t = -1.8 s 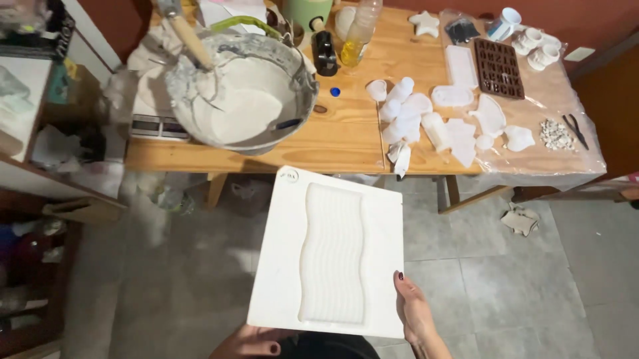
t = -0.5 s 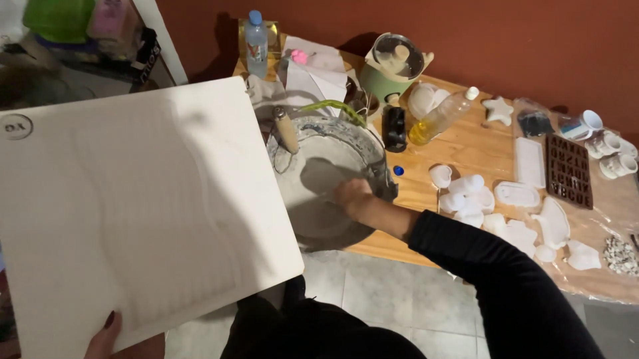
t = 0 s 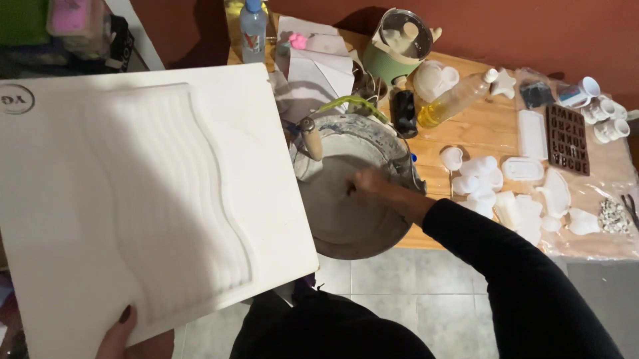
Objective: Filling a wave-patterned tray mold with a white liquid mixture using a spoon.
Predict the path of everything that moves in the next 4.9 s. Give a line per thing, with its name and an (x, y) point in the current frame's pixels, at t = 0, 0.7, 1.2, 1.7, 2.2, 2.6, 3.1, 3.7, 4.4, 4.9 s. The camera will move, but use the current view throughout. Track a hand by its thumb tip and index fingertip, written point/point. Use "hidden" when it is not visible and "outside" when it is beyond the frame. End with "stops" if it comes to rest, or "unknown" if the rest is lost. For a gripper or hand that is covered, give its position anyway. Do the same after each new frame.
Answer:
white square board: (155, 207) (186, 174) (318, 156) (315, 142) (326, 145) (296, 138) (228, 128) (190, 123) (281, 160) (314, 162)
wave-patterned silicone tray mold: (165, 204) (198, 164) (318, 153) (323, 143) (331, 148) (296, 138) (233, 127) (202, 122) (284, 156) (316, 163)
spoon with dark blue handle: (349, 189) (414, 181) (447, 129) (378, 163) (386, 158) (474, 136) (393, 177) (347, 201) (468, 161) (368, 173)
left hand: (125, 312)/(126, 299) (148, 314)/(156, 280) (265, 226)/(286, 215) (272, 222)/(294, 207) (277, 223)/(300, 215) (247, 225)/(271, 212) (200, 231)/(197, 185) (155, 228)/(143, 186) (246, 231)/(260, 209) (275, 230)/(274, 197)
right hand: (353, 189)/(351, 185) (439, 182)/(433, 174) (490, 135)/(480, 122) (430, 179)/(426, 173) (428, 176)/(427, 164) (506, 156)/(496, 148) (367, 191)/(365, 179) (356, 200)/(355, 196) (502, 161)/(490, 152) (398, 182)/(392, 172)

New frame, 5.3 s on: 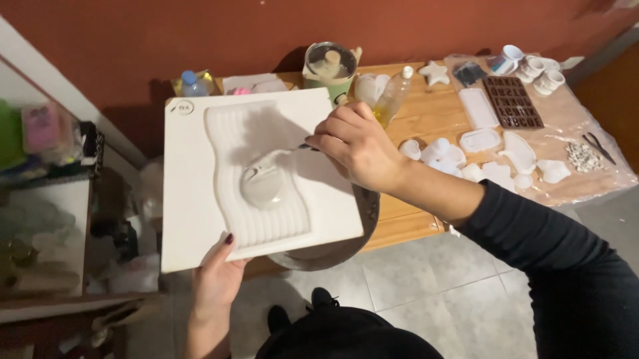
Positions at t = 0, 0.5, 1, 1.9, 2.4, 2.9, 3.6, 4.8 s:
white square board: (256, 175) (249, 171) (218, 140) (235, 182) (220, 193) (217, 193) (219, 194) (93, 239)
wave-patterned silicone tray mold: (256, 175) (251, 171) (219, 137) (235, 179) (270, 172) (274, 174) (278, 176) (171, 208)
spoon with dark blue handle: (284, 153) (296, 143) (287, 99) (247, 134) (280, 131) (284, 132) (313, 129) (279, 125)
left hand: (230, 236)/(222, 204) (192, 225)/(209, 213) (176, 212)/(164, 171) (215, 253)/(204, 223) (200, 258)/(195, 233) (201, 260)/(191, 235) (202, 261)/(199, 239) (119, 313)/(96, 284)
right hand: (323, 147)/(313, 141) (329, 138)/(318, 129) (319, 91)/(316, 82) (274, 153)/(290, 148) (304, 149)/(317, 144) (309, 149)/(320, 142) (314, 151)/(312, 148) (273, 159)/(272, 147)

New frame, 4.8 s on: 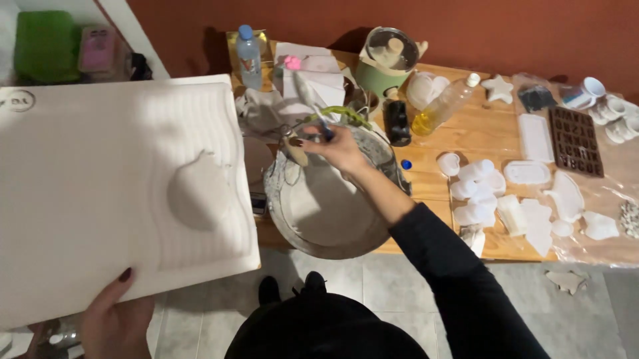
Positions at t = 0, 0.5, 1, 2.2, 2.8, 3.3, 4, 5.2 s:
white square board: (115, 194) (151, 192) (201, 192) (228, 183) (245, 190) (219, 185) (185, 183) (250, 167)
wave-patterned silicone tray mold: (195, 177) (219, 177) (260, 187) (281, 184) (295, 191) (272, 184) (241, 175) (300, 162)
spoon with dark blue handle: (318, 112) (382, 111) (339, 179) (377, 155) (318, 144) (357, 157) (331, 201) (320, 210)
wire masher with wooden handle: (300, 157) (348, 148) (367, 144) stops
left hand: (129, 273)/(112, 239) (162, 270)/(142, 238) (206, 257)/(198, 238) (224, 251)/(222, 238) (237, 254)/(250, 250) (214, 255)/(223, 248) (196, 249)/(190, 222) (255, 228)/(259, 219)
right hand: (305, 146)/(306, 133) (361, 129)/(373, 134) (353, 178)/(352, 174) (401, 159)/(396, 155) (346, 163)/(339, 152) (371, 170)/(370, 163) (348, 201)/(343, 201) (357, 230)/(345, 215)

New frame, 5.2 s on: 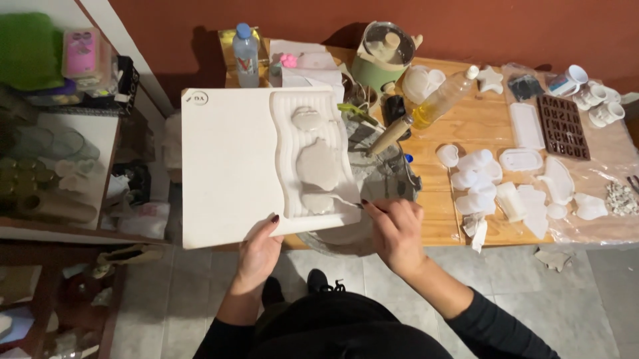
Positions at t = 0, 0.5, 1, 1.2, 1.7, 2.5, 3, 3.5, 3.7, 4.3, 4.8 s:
white square board: (266, 162) (264, 161) (256, 165) (242, 171) (231, 175) (239, 170) (290, 175) (292, 175) (285, 177) (213, 181) (209, 178)
wave-patterned silicone tray mold: (313, 156) (310, 152) (290, 160) (280, 166) (269, 170) (279, 166) (329, 177) (334, 181) (327, 179) (255, 177) (253, 174)
spoon with dark blue handle: (341, 199) (363, 187) (376, 181) (345, 177) (335, 201) (399, 166) (360, 129) (355, 130) (353, 130) (357, 176) (338, 198)
left hand: (272, 221)/(276, 212) (266, 221)/(270, 213) (254, 229)/(262, 224) (249, 234)/(249, 218) (241, 241)/(231, 218) (247, 233)/(240, 213) (286, 239)/(288, 226) (293, 240)/(296, 231) (287, 237)/(289, 215) (226, 247)/(225, 231) (222, 245)/(206, 218)
right hand: (377, 217)/(366, 203) (396, 207)/(388, 191) (382, 184)/(376, 177) (354, 178)/(351, 175) (346, 199)/(337, 193) (423, 167)/(412, 162) (386, 125)/(379, 126) (374, 117)/(370, 123) (379, 128)/(376, 132) (370, 177)/(365, 175) (345, 198)/(337, 192)

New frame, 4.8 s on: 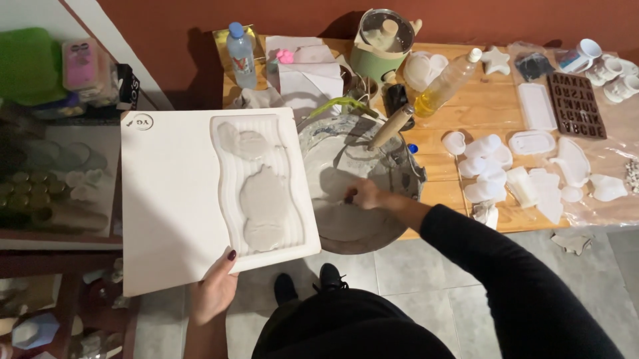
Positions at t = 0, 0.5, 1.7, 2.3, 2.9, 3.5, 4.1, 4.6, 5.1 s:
white square board: (215, 190) (228, 193) (282, 190) (274, 184) (223, 182) (209, 182) (254, 183) (284, 183) (288, 186)
wave-patterned silicone tray mold: (258, 184) (268, 187) (321, 190) (315, 185) (265, 176) (251, 175) (294, 180) (323, 182) (327, 186)
spoon with dark blue handle: (347, 200) (386, 184) (367, 133) (371, 158) (360, 176) (349, 199) (421, 150) (351, 142) (357, 143)
left hand: (230, 257)/(213, 231) (240, 253)/(229, 228) (283, 258)/(279, 240) (281, 255)/(277, 254) (243, 254)/(237, 234) (231, 248)/(216, 224) (262, 248)/(262, 236) (285, 247)/(285, 224) (287, 252)/(288, 231)
right hand: (355, 200)/(347, 194) (410, 185)/(398, 179) (410, 154)/(398, 140) (406, 172)/(394, 160) (376, 179)/(370, 173) (363, 199)/(357, 197) (450, 154)/(438, 147) (389, 162)/(374, 148) (384, 151)/(375, 144)

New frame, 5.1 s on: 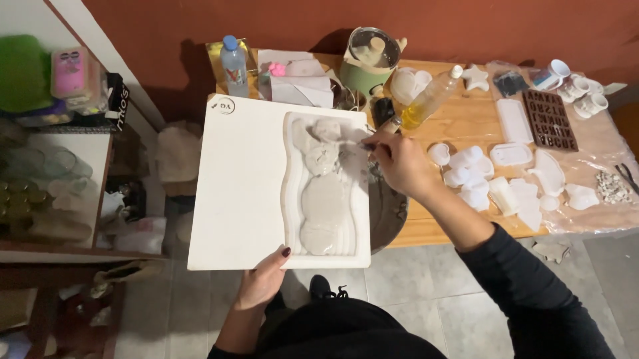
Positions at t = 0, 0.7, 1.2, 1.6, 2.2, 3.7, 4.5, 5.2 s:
white square board: (283, 185) (281, 182) (275, 183) (278, 180) (279, 184) (224, 181) (228, 176) (250, 172)
wave-patterned silicone tray mold: (321, 185) (318, 181) (311, 179) (315, 178) (314, 181) (268, 177) (269, 177) (291, 174)
spoon with dark blue handle: (351, 142) (338, 191) (337, 220) (335, 222) (337, 223) (355, 173) (373, 190) (399, 199)
left hand: (282, 251)/(283, 230) (283, 246)/(280, 223) (277, 244)/(278, 231) (277, 242)/(279, 233) (277, 245)/(278, 227) (233, 250)/(230, 234) (233, 244)/(228, 218) (259, 239)/(249, 215)
right hand: (378, 149)/(369, 143) (370, 204)/(357, 195) (371, 226)/(354, 216) (372, 233)/(350, 220) (375, 233)/(352, 219) (361, 178)/(358, 176) (389, 197)/(384, 190) (418, 205)/(411, 199)

